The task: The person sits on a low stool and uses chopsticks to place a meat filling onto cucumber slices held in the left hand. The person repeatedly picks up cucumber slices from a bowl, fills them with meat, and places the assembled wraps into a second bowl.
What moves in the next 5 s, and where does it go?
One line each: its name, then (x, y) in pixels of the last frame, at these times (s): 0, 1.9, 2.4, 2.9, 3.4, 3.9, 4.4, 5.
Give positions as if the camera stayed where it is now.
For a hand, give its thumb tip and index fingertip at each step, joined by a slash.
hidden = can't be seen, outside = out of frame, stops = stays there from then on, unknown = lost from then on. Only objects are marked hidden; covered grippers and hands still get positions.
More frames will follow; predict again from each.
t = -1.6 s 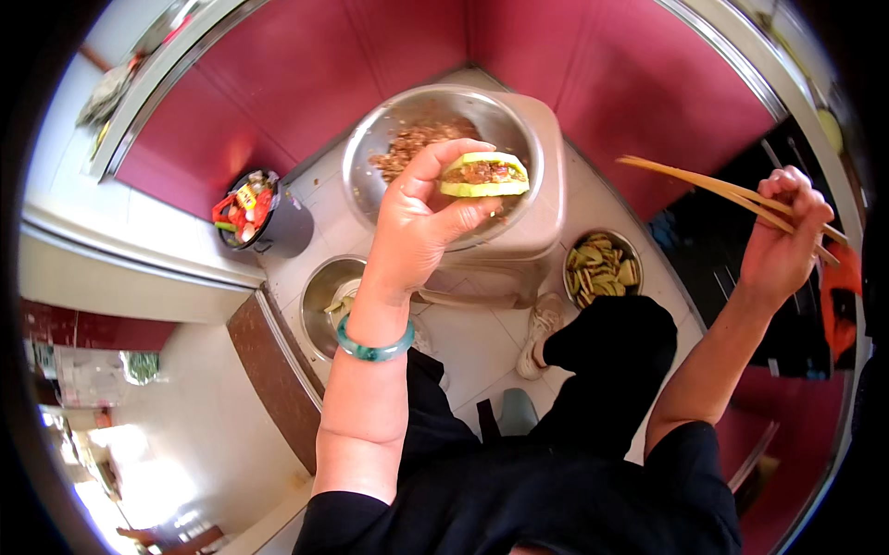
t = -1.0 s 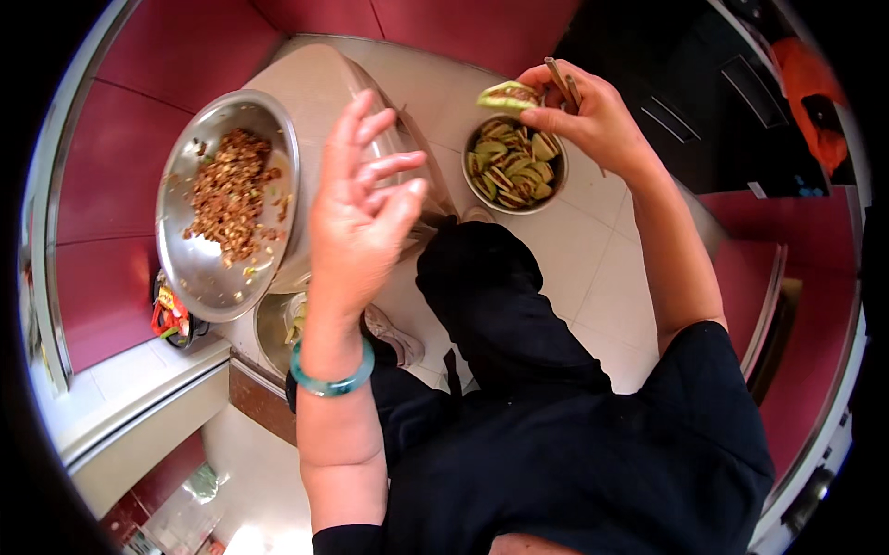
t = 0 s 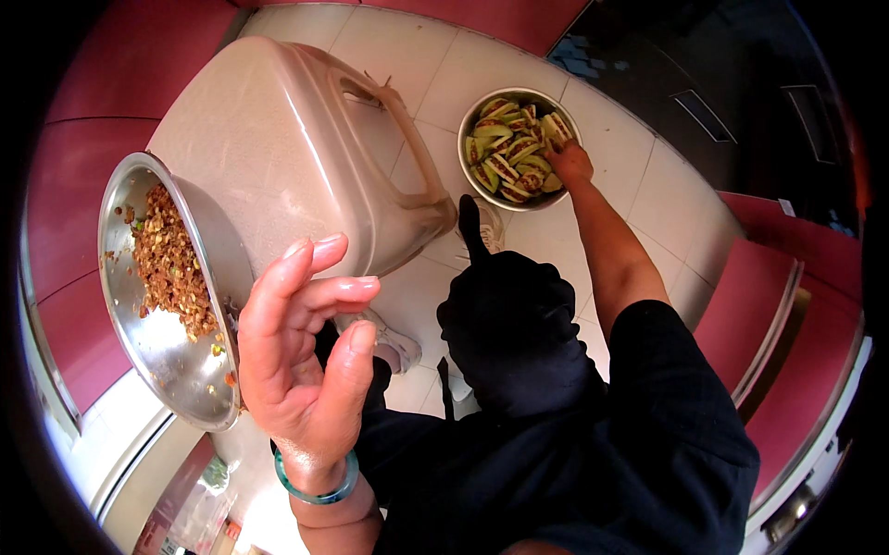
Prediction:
pair of wooden chopsticks: hidden hidden (115, 503) (119, 473) (118, 438) (126, 429) (114, 443) (143, 267)
slit green cucumber slice: hidden hidden (145, 470) (113, 456) (113, 429) (117, 418) (121, 393) (113, 384)
left hand: (361, 331)/(289, 242) (317, 347)/(316, 345) (151, 483)/(131, 457) (113, 461)/(95, 427) (120, 433)/(100, 409) (120, 418)/(103, 395) (120, 409)/(104, 380) (114, 405)/(103, 378)

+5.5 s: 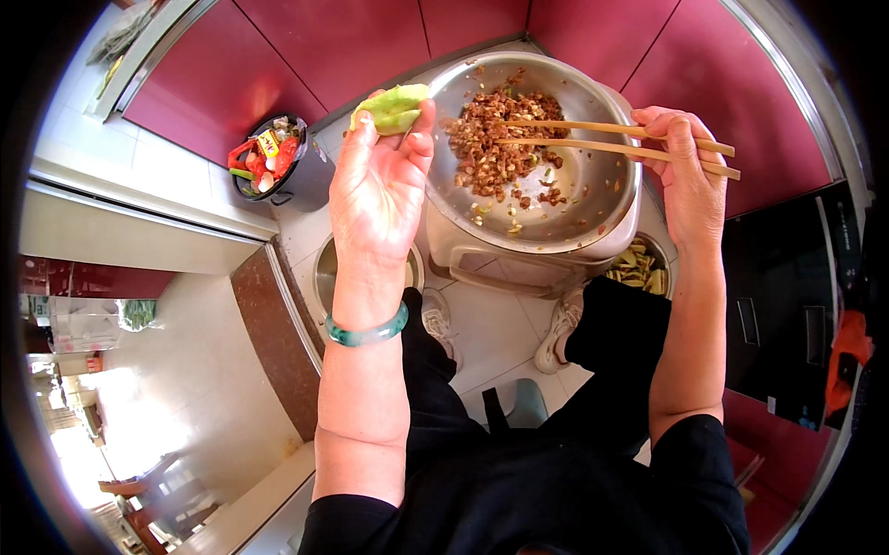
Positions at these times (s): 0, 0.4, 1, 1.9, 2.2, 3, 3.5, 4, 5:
pair of wooden chopsticks: (621, 140) (613, 144) (590, 158) (633, 129) (644, 132) (658, 139) (662, 142) (686, 150) (670, 172)
slit green cucumber slice: (390, 108) (389, 110) (383, 109) (477, 114) (505, 117) (504, 114) (509, 120) (511, 120) (518, 129)
left hand: (357, 116)/(380, 95) (359, 116)/(381, 95) (354, 114)/(377, 94) (452, 110)/(472, 94) (480, 116)/(508, 96) (466, 116)/(505, 97) (471, 119)/(510, 105) (477, 119)/(516, 103) (481, 124)/(520, 111)
right hand: (678, 115)/(652, 125) (668, 119)/(641, 130) (639, 128)/(617, 144) (748, 131)/(725, 145) (748, 131)/(726, 144) (767, 142)/(739, 149) (767, 141)/(740, 147) (800, 169)/(770, 167) (784, 301)/(759, 239)

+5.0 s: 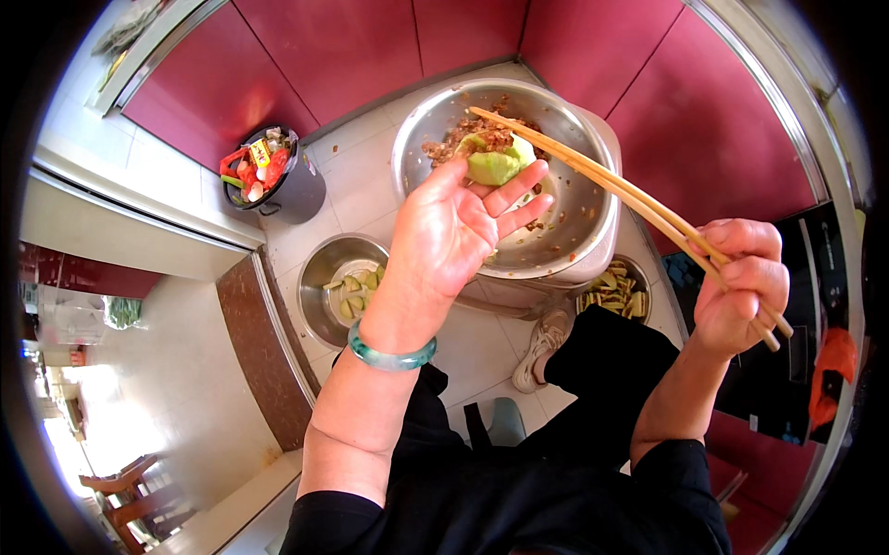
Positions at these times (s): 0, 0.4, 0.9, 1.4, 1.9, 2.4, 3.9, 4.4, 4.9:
pair of wooden chopsticks: (639, 203) (639, 209) (665, 186) (633, 165) (626, 180) (638, 174) (627, 186) (621, 163) (626, 162)
slit green cucumber slice: (497, 157) (496, 151) (495, 146) (503, 152) (504, 151) (507, 153) (503, 153) (517, 155) (501, 149)
left hand: (462, 151)/(500, 139) (458, 146)/(497, 134) (455, 143)/(502, 126) (462, 146)/(507, 133) (463, 143)/(506, 133) (466, 147)/(514, 136) (465, 150)/(505, 136) (476, 148)/(520, 133) (465, 145)/(506, 129)
right hand: (750, 327)/(728, 267) (740, 341)/(721, 281) (785, 234)/(753, 227) (747, 192)/(725, 198) (749, 195)/(724, 200) (750, 193)/(724, 194) (759, 205)/(734, 205) (742, 189)/(722, 192) (745, 189)/(723, 190)

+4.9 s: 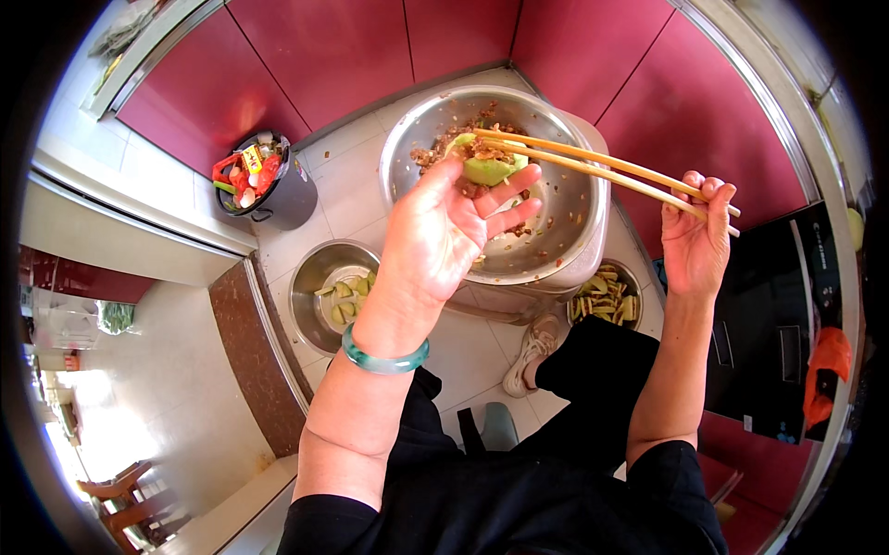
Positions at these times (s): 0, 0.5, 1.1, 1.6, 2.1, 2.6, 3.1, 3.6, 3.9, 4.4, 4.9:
pair of wooden chopsticks: (611, 168) (614, 172) (613, 173) (609, 200) (606, 202) (622, 169) (618, 172) (621, 176) (618, 183) (631, 173) (614, 162)
slit green cucumber slice: (486, 157) (472, 147) (481, 150) (458, 140) (458, 136) (484, 151) (485, 153) (480, 150) (486, 152) (473, 149) (443, 147)
left hand: (451, 153)/(492, 137) (437, 147)/(477, 126) (442, 150)/(486, 130) (426, 143)/(460, 127) (424, 143)/(464, 125) (452, 151)/(487, 132) (449, 153)/(488, 136) (458, 155)/(480, 134) (454, 159)/(481, 133) (439, 156)/(467, 130) (405, 150)/(435, 126)
right hand: (732, 192)/(709, 194) (733, 193)/(711, 196) (731, 190)/(708, 196) (741, 212)/(709, 214) (734, 215)/(702, 215) (745, 196)/(720, 198) (741, 193)/(717, 195) (747, 195)/(722, 198) (745, 194)/(716, 199) (756, 197)/(730, 202) (733, 177)/(709, 185)

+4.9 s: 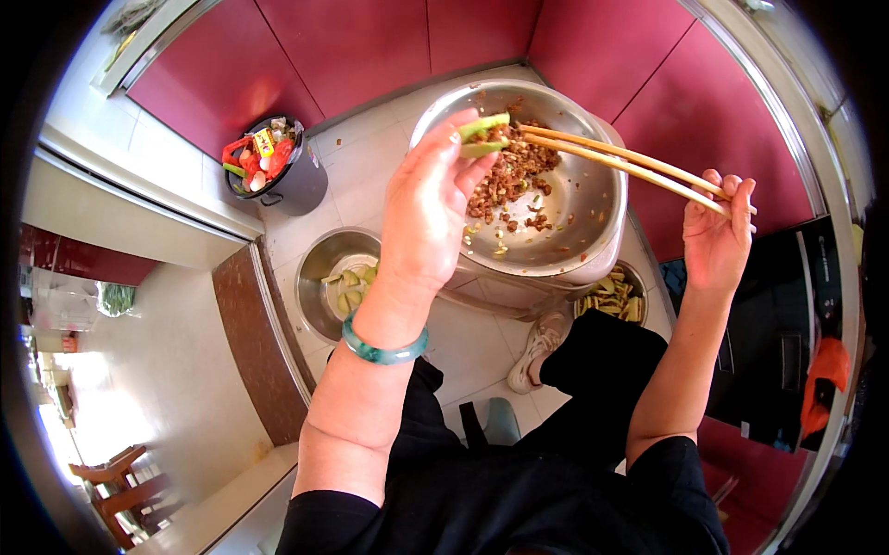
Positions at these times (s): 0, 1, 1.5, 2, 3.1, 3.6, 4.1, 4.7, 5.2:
pair of wooden chopsticks: (639, 164) (571, 206) (575, 184) (625, 167) (645, 186) (645, 182) (638, 177) (632, 168) (625, 156)
slit green cucumber slice: (481, 136) (389, 124) (388, 128) (484, 148) (536, 161) (531, 160) (523, 148) (533, 148) (516, 143)
left hand: (444, 137)/(472, 116) (352, 129)/(385, 110) (352, 133)/(382, 113) (452, 138)/(481, 128) (507, 149)/(532, 143) (497, 144)/(527, 145) (489, 135)/(525, 133) (492, 137)/(530, 132) (477, 135)/(513, 125)
right hand: (749, 186)/(727, 192) (639, 185)/(624, 188) (676, 174)/(655, 179) (747, 200)/(720, 195) (752, 194)/(732, 199) (749, 192)/(731, 200) (738, 190)/(721, 195) (737, 182)/(724, 187) (732, 174)/(720, 176)

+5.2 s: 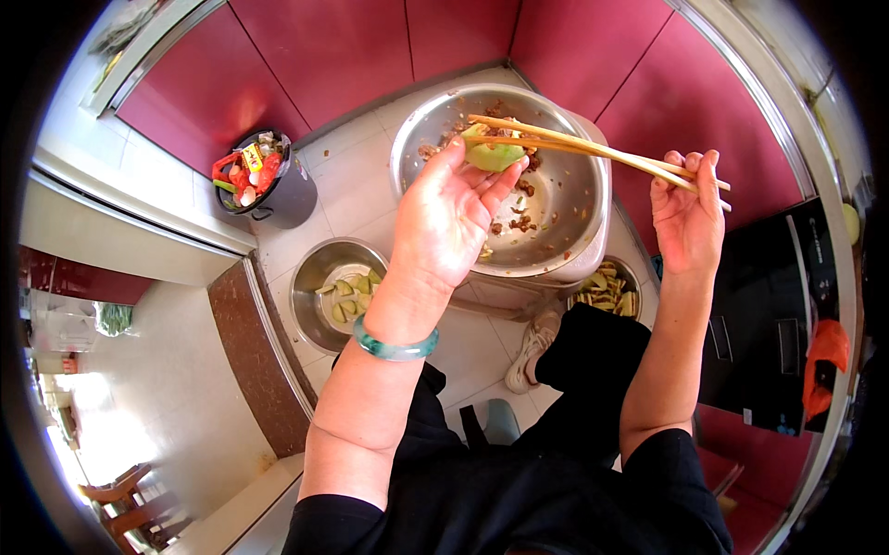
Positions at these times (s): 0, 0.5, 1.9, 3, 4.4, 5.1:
pair of wooden chopsticks: (604, 151) (620, 143) (610, 158) (622, 145) (592, 160) (633, 161)
slit green cucumber slice: (493, 146) (444, 119) (469, 132) (469, 126) (474, 142) (479, 124)
left hand: (453, 140)/(489, 127) (404, 130)/(439, 103) (426, 133)/(471, 113) (423, 130)/(463, 110) (435, 147)/(467, 123) (476, 152)/(470, 107)
right hand: (714, 162)/(703, 165) (740, 183)/(714, 181) (720, 171)/(699, 180) (729, 175)/(710, 179) (717, 159)/(697, 170) (764, 217)/(729, 202)

